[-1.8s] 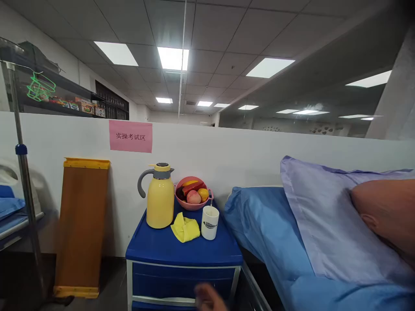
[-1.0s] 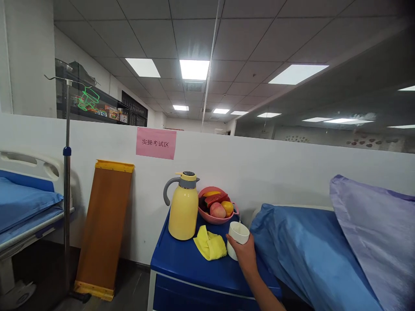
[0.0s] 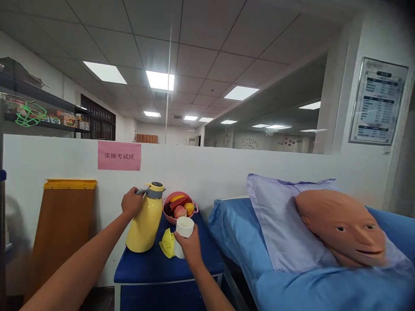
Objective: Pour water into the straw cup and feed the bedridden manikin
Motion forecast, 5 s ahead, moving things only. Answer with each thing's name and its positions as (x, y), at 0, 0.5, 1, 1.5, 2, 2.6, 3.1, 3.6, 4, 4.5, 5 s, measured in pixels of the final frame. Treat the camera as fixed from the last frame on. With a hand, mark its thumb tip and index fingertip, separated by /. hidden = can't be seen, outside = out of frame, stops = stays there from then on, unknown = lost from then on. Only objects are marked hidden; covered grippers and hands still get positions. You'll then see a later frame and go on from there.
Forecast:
white cup with straw: (184, 236) (178, 258) (167, 308) outside outside outside outside outside outside outside outside
yellow thermos jug with gray handle: (146, 219) (120, 235) (84, 264) (105, 246) (116, 232) (129, 222) (128, 220) (130, 217) (134, 211) (138, 216) (143, 232)
left hand: (142, 191)/(140, 196) (141, 183)/(134, 188) (168, 216)/(145, 209) (183, 225)/(166, 220) (190, 222)/(179, 222) (202, 222)/(191, 213) (202, 225)/(192, 216) (204, 223)/(195, 218) (210, 221)/(202, 215) (213, 225)/(203, 220) (178, 207)/(168, 206)

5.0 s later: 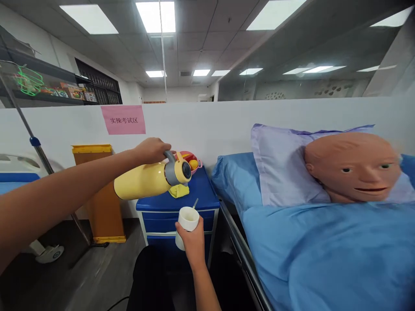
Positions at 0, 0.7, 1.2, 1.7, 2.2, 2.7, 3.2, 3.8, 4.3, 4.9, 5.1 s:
white cup with straw: (187, 228) (196, 216) (197, 216) (224, 220) (328, 222) outside outside outside outside stops
yellow thermos jug with gray handle: (150, 179) (159, 169) (158, 170) (160, 172) (160, 172) (160, 172) hidden hidden hidden hidden hidden
yellow cloth: (179, 191) (179, 191) (179, 191) (179, 186) (246, 201) (326, 214) (329, 219) (323, 218) stops
left hand: (172, 154)/(164, 155) (148, 148)/(147, 152) (145, 153)/(144, 154) (186, 190)/(183, 184) (247, 191)/(245, 192) (321, 199)/(319, 200) (319, 206)/(324, 204) (314, 207)/(319, 203) stops
right hand: (179, 221)/(192, 212) (189, 210)/(200, 206) (191, 211)/(202, 206) (217, 216)/(225, 205) (314, 215)/(323, 203) (412, 218)/outside outside (410, 223)/(409, 215) (406, 223)/(406, 214) stops

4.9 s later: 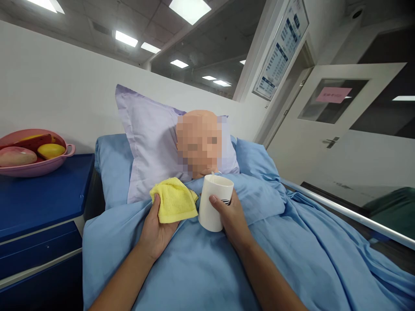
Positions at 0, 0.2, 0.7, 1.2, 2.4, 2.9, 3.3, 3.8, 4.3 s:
white cup with straw: (216, 203) (215, 203) (214, 204) (214, 204) (214, 204) (214, 204) (217, 204) (231, 205) (233, 202)
yellow cloth: (174, 200) (174, 201) (174, 201) (174, 201) (174, 202) (174, 201) (176, 202) (230, 162) (213, 169)
left hand: (160, 195)/(171, 186) (160, 195)/(171, 187) (160, 196)/(171, 187) (160, 195)/(171, 187) (161, 195)/(171, 187) (160, 196)/(170, 187) (165, 195)/(171, 187) (224, 175)/(228, 164) (214, 181)/(224, 176)
right hand: (209, 194)/(213, 185) (208, 195)/(213, 186) (208, 196)/(212, 186) (209, 194)/(211, 184) (208, 196)/(211, 184) (210, 194)/(211, 183) (215, 194)/(217, 183) (235, 191)/(237, 184) (241, 189)/(239, 183)

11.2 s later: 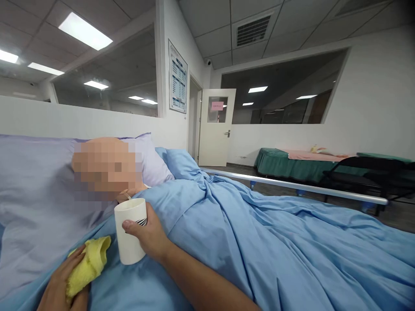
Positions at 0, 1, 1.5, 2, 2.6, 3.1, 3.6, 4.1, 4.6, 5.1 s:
white cup with straw: (132, 232) (134, 229) (147, 220) (148, 218) (146, 219) (147, 219) (146, 219) (146, 221) (145, 221) (134, 234)
yellow cloth: (88, 264) (83, 263) (127, 189) (127, 191) (131, 185) (121, 206) (126, 196) (131, 192) (121, 213) outside
left hand: (87, 277)/(87, 249) (76, 269)/(75, 249) (116, 200)/(128, 183) (124, 200)/(136, 186) (121, 196)/(135, 184) (121, 216)/(132, 204) (121, 209)/(134, 196) (123, 205)/(137, 192) (112, 224)/(127, 209) outside/(13, 306)
right hand: (124, 225)/(132, 207) (126, 221)/(132, 208) (146, 205)/(150, 196) (149, 201)/(152, 196) (148, 202)/(150, 195) (147, 202)/(149, 196) (148, 203)/(149, 197) (147, 204)/(149, 197) (144, 206)/(148, 199) (124, 234)/(136, 212)

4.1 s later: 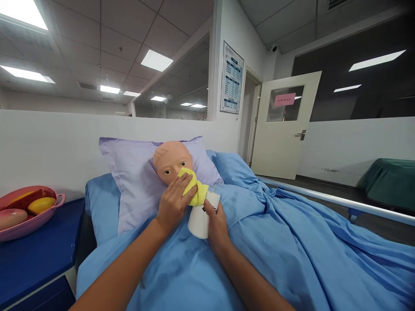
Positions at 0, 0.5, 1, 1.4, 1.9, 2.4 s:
white cup with straw: (203, 215) (202, 214) (194, 222) (127, 238) (11, 250) (25, 239)
yellow cloth: (193, 187) (184, 202) (136, 258) outside outside outside
left hand: (187, 196)/(198, 188) (178, 209)/(189, 200) (132, 249)/(130, 239) outside/(14, 264) outside outside
right hand: (205, 200)/(205, 194) (203, 201)/(203, 196) (188, 219)/(194, 205) (118, 231)/(136, 218) outside/(34, 226) (10, 241)/(45, 218)

